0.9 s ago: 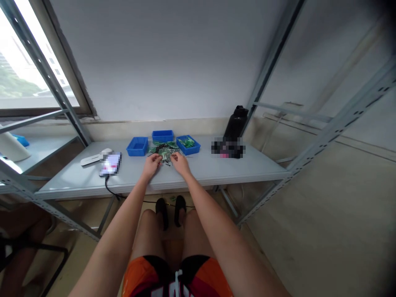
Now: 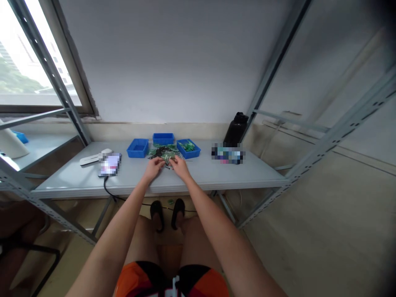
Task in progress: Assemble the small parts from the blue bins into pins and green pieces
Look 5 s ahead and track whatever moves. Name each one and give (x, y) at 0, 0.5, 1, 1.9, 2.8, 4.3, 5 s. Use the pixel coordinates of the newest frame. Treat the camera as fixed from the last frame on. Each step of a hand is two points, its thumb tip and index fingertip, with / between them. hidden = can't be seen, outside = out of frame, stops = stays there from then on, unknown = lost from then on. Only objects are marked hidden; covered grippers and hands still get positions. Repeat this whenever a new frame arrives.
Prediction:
small green circuit board: (166, 160) (196, 143) hidden hidden hidden hidden hidden
small green circuit board: hidden hidden hidden hidden (158, 161) (165, 158) (166, 156)
left hand: (165, 162)/(165, 163) (157, 159)/(158, 156) (145, 158)/(147, 156) unknown
right hand: (169, 160)/(169, 161) (199, 146)/(197, 144) (191, 150)/(191, 148) (187, 153)/(186, 155) (158, 171)/(157, 172) (168, 159)/(167, 156) (169, 158)/(169, 158)

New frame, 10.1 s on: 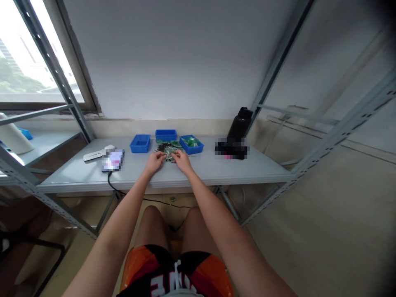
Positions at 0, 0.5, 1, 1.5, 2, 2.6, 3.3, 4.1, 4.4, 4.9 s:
small green circuit board: (169, 154) (169, 154) (168, 153) (193, 143) hidden hidden hidden hidden hidden hidden
small green circuit board: hidden hidden hidden hidden hidden (171, 143) (171, 155) stops
left hand: (166, 156)/(165, 159) (166, 156)/(166, 159) (164, 154)/(164, 153) (154, 155)/(156, 152) (156, 156)/(158, 155) (159, 156)/(161, 154) (163, 155)/(165, 155) (167, 161)/(169, 158) (167, 157)/(165, 158) (167, 157)/(166, 152)

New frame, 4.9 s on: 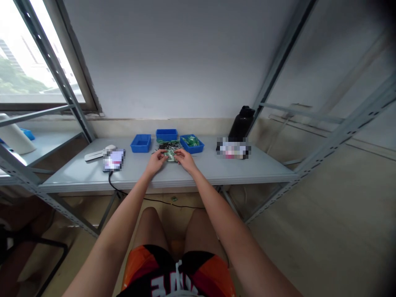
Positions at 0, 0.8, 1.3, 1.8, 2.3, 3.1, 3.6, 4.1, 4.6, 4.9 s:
left hand: (168, 157)/(167, 152) (168, 158)/(171, 156) (167, 155)/(166, 152) (169, 157)/(169, 156) (170, 159)/(173, 158) (168, 157)/(166, 160) (168, 155)/(168, 156) (170, 157)/(171, 157) (168, 156)/(166, 157) (167, 156)/(166, 156)
right hand: (173, 156)/(174, 152) (173, 159)/(174, 159) (173, 158)/(175, 156) (171, 158)/(170, 155) (170, 160)/(169, 158) (173, 155)/(177, 160) (173, 155)/(177, 156) (171, 157)/(172, 158) (173, 155)/(173, 158) (174, 155)/(175, 156)

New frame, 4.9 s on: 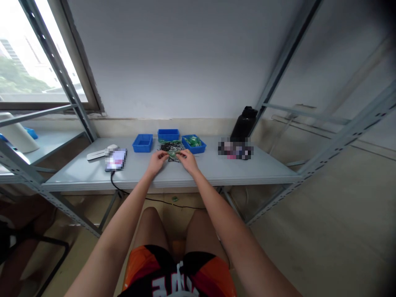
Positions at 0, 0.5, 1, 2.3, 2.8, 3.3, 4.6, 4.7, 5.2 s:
small green circuit board: hidden hidden hidden hidden hidden (171, 134) (171, 153) stops
right hand: (176, 155)/(177, 156) (178, 152)/(175, 154) (174, 157)/(175, 152) (176, 141)/(174, 140) (176, 144)/(176, 142) (175, 137)/(173, 136) (172, 154)/(173, 152) stops

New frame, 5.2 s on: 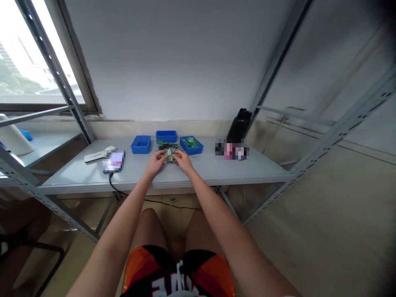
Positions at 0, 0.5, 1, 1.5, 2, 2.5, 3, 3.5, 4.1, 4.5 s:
left hand: (168, 156)/(167, 154) (167, 155)/(167, 155) (167, 156)/(163, 161) (166, 155)/(163, 159) (169, 156)/(167, 157) stops

